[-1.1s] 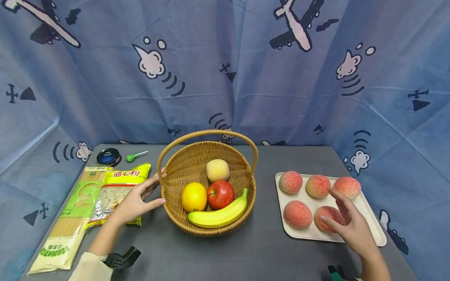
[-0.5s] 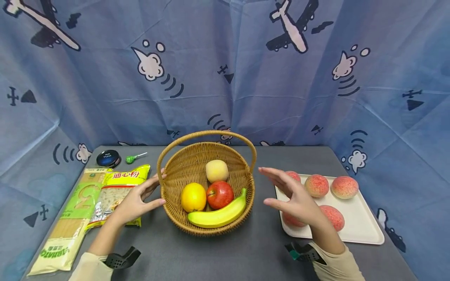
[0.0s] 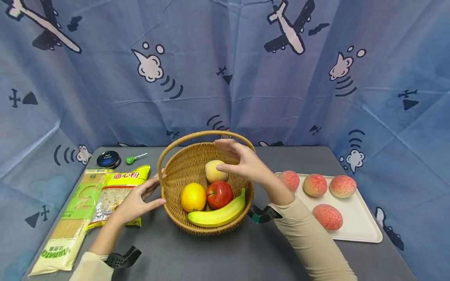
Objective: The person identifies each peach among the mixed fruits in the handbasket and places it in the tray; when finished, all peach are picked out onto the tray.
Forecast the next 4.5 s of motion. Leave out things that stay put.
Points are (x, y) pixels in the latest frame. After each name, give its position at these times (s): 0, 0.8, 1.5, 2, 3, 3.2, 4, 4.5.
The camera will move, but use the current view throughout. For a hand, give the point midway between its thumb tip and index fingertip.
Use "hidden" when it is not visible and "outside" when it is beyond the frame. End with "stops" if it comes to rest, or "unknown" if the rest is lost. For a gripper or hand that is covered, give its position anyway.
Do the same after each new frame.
pale yellow peach with pink blush: (217, 171) (216, 172) (204, 175) (205, 175) (205, 164) (218, 171) (344, 195) (359, 213)
right hand: (224, 155) (218, 157) (214, 162) (212, 171) (214, 162) (227, 168) (354, 192) (371, 206)

